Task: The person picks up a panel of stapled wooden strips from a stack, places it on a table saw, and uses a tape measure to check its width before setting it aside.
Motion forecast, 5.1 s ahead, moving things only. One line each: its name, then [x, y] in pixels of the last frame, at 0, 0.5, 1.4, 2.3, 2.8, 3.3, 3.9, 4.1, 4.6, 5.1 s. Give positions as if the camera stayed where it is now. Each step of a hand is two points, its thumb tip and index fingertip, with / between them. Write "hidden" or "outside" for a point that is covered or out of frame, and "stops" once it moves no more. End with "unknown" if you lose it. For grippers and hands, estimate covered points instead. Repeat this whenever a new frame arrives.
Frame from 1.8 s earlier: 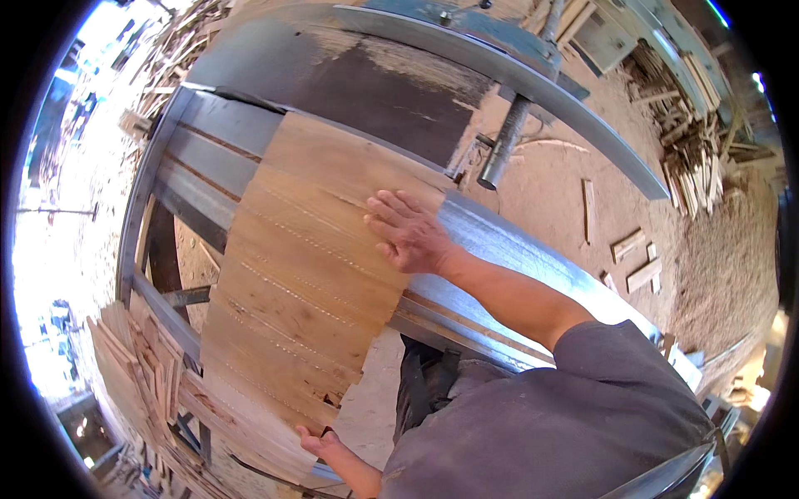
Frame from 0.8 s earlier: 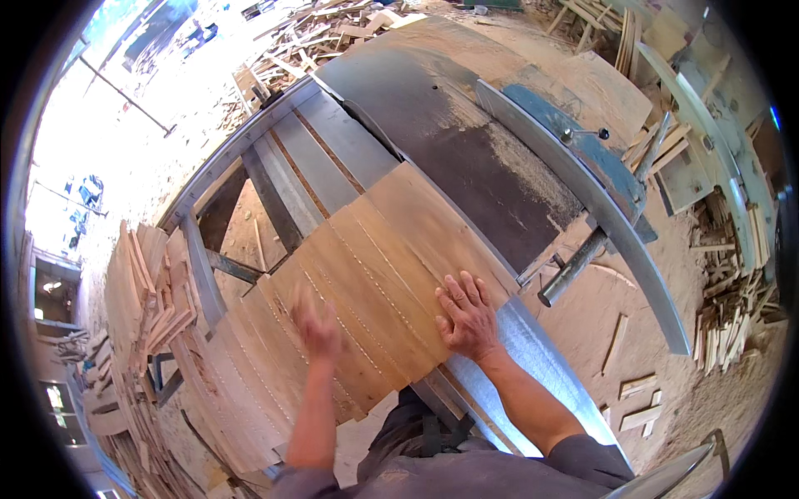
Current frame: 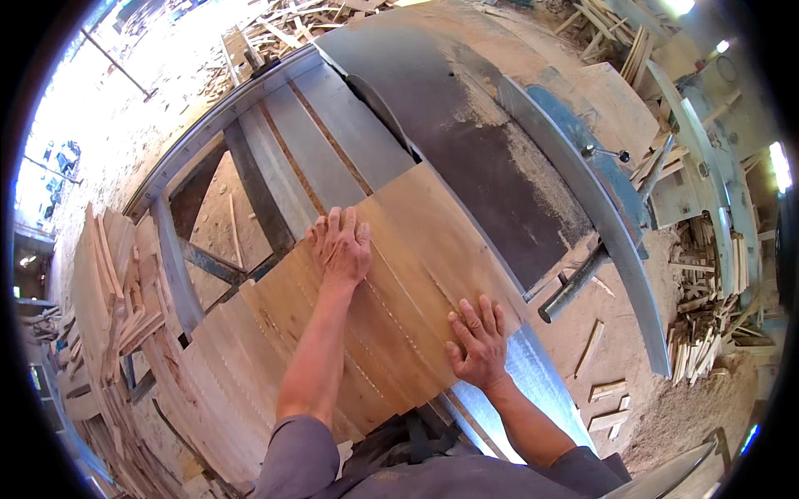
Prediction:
large panel of joined wooden strips: [343, 312] [339, 317] [337, 306] [335, 287] [321, 263] [301, 232] [284, 196] [281, 193] [281, 185] [273, 196]
metal sliding saw table: [474, 380] [474, 380] [468, 369] [450, 356] [432, 333] [408, 300] [390, 276] [380, 263] [381, 262] [388, 269]
left hand: [364, 229]/[351, 211] [395, 229]/[377, 203] [386, 224]/[370, 200] [374, 210]/[360, 186] [362, 188]/[349, 167] [344, 160]/[332, 143] unknown
right hand: [454, 344]/[454, 318] [450, 336]/[450, 310] [440, 328]/[440, 302] [430, 312]/[431, 285] [414, 287]/[414, 259] [390, 252]/[389, 226] [364, 217]/[365, 191] [358, 207]/[359, 181] stops

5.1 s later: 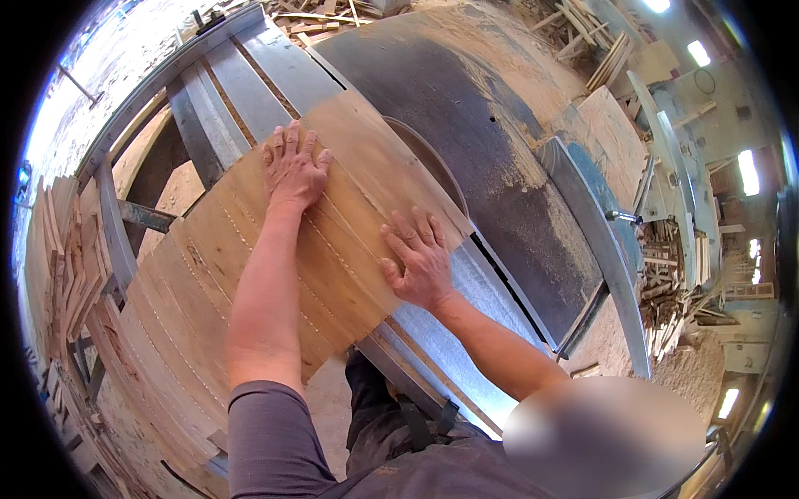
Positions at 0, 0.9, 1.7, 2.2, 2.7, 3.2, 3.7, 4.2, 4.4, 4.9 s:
large panel of joined wooden strips: [277, 256] [262, 357] [316, 434] [327, 421] [409, 410] [413, 383] [421, 343] [423, 324] [437, 353] [427, 337]
metal sliding saw table: [412, 318] [451, 374] [487, 417] stops
right hand: [389, 262]/[387, 232] [428, 340]/[426, 310] [504, 408]/[523, 385] [487, 430]/[481, 414] [550, 389]/[549, 373] [556, 327]/[553, 313] [567, 309]/[564, 333] [566, 303]/[559, 323] [563, 299]/[560, 314] [586, 299]/[585, 274]

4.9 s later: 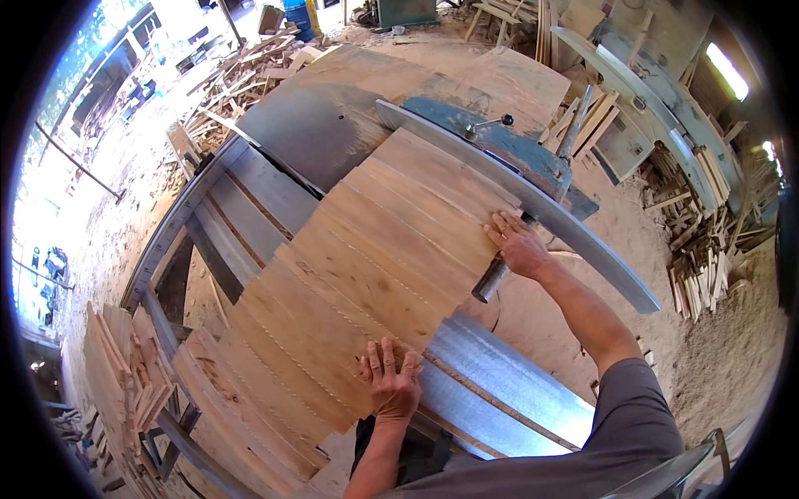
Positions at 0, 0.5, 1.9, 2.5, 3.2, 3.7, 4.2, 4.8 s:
large panel of joined wooden strips: [343, 293] [351, 288] [332, 295] [332, 293] [320, 308] [321, 294] [319, 310] [317, 320]
metal sliding saw table: [449, 368] [444, 366] [438, 353] [438, 353] [433, 349] [432, 341] [431, 338] [425, 337]
left hand: [418, 368]/[409, 355] [415, 364]/[408, 349] [417, 340]/[408, 329] [415, 335]/[406, 326] [414, 331]/[406, 322] [413, 330]/[406, 321] [413, 326]/[407, 316] [408, 325]/[404, 316]
right hand: [503, 247]/[488, 226] [498, 248]/[486, 224] [487, 250]/[481, 218] [482, 245]/[477, 215] [482, 240]/[473, 212] [478, 240]/[470, 210] [487, 223]/[487, 198] [486, 225]/[482, 196]

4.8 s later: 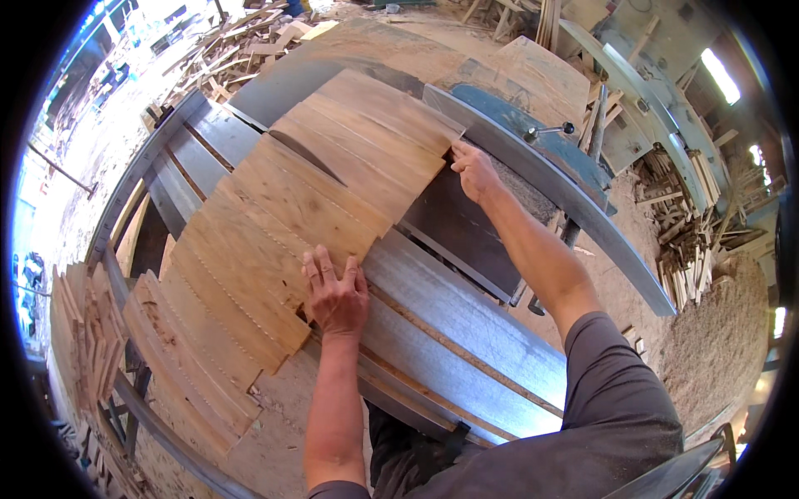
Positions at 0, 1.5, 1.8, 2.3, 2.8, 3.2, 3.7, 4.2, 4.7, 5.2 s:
large panel of joined wooden strips: [256, 256] [245, 287] [238, 295] [226, 294] [224, 265] [213, 252] [233, 227] stops
small square wooden panel: [366, 141] [417, 175] [417, 175] [417, 175] [417, 175] [417, 175] [417, 175] [415, 159] [370, 135] [241, 145]
metal sliding saw table: [385, 297] [395, 287] [401, 296] [383, 300] [379, 299] [362, 288] stops
left hand: [356, 268]/[351, 257] [361, 258]/[352, 248] [338, 306]/[329, 280] [268, 366]/[262, 335] [250, 351]/[247, 320] [213, 343]/[211, 311] [332, 204]/[350, 156] [343, 182]/[370, 141] [288, 157]/[315, 107] [202, 240]/[192, 201]
right hand: [450, 166]/[448, 140] [542, 404]/[539, 385] [506, 434]/[507, 412] [507, 425]/[503, 406] [486, 419]/[496, 399] [450, 415]/[455, 394] [306, 228]/[322, 213] [321, 186]/[336, 179] [319, 158]/[324, 156] [236, 211]/[239, 201]

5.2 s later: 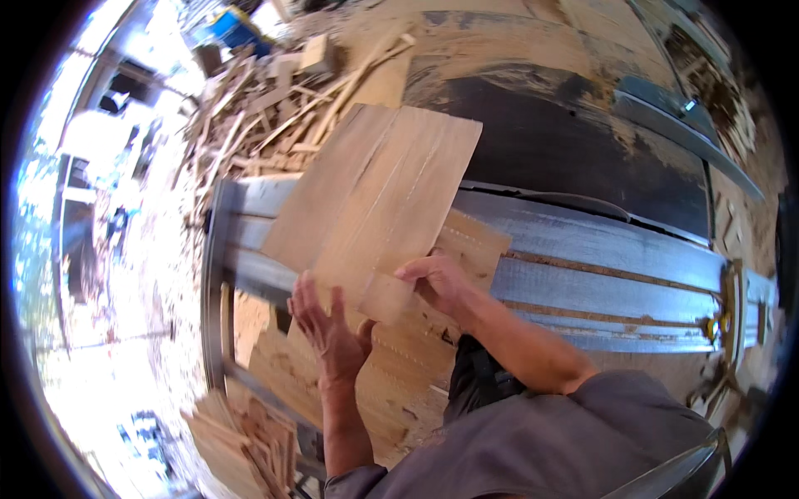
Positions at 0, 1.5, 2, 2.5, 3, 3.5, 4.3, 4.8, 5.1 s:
small square wooden panel: [375, 200] [379, 397] [371, 407] [318, 461] [228, 474] [242, 482] stops
metal sliding saw table: [518, 274] [518, 274] [518, 274] [518, 274] [518, 274] [518, 274] [519, 279] [526, 250] [548, 261]
left hand: [368, 312]/[338, 282] [376, 449]/[375, 430] [366, 460]/[356, 439] outside/[334, 486] outside/[267, 494] [405, 469]/[382, 484] [406, 471]/[384, 484] [421, 475]/[400, 489] [423, 483]/[402, 498]
right hand: [398, 266]/[390, 254] [455, 408]/[444, 389] [437, 449]/[419, 418] [418, 477]/[383, 456] [385, 465]/[372, 452] [530, 362]/[527, 360] [566, 337]/[555, 331] [610, 356]/[600, 347] [628, 361]/[617, 351]

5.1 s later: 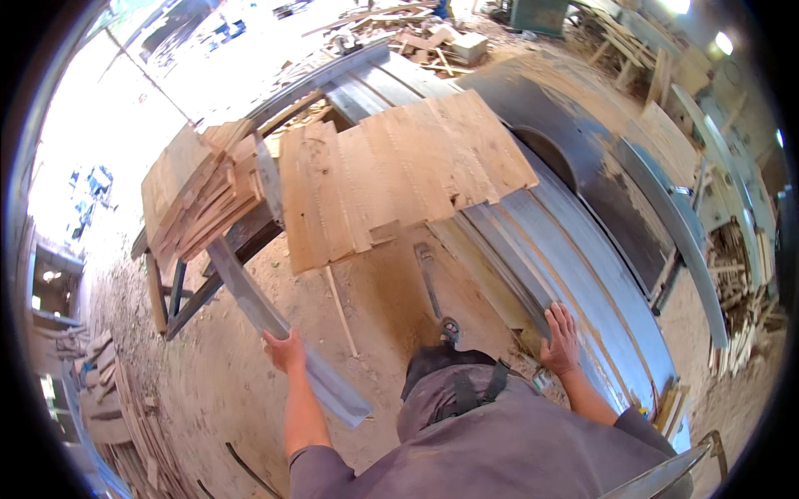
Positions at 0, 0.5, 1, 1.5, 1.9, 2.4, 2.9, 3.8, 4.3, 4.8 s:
large panel of joined wooden strips: [397, 168] [397, 168] [399, 171] [445, 223] [449, 253] [466, 280] [474, 275] [460, 268] [469, 274] [476, 286]
metal sliding saw table: [531, 231] [530, 241] [536, 249] [561, 321] [585, 336] [587, 349] [600, 330] [595, 321] stops
left hand: [292, 331]/[261, 332] [287, 340]/[255, 342] [297, 357]/[260, 359] [301, 369]/[263, 369] [304, 376]/[267, 375] [310, 381]/[275, 381] [307, 375]/[275, 374] [371, 373]/[372, 368] [370, 376]/[375, 370] [373, 378]/[381, 380]
right hand: [550, 343]/[549, 312] [524, 344]/[536, 311] [384, 226]/[382, 224] [396, 292]/[397, 289] [428, 338]/[428, 334] [467, 358]/[467, 354] [474, 359]/[474, 354] [574, 362]/[571, 351] [629, 307]/[637, 290] [622, 292]/[633, 275]

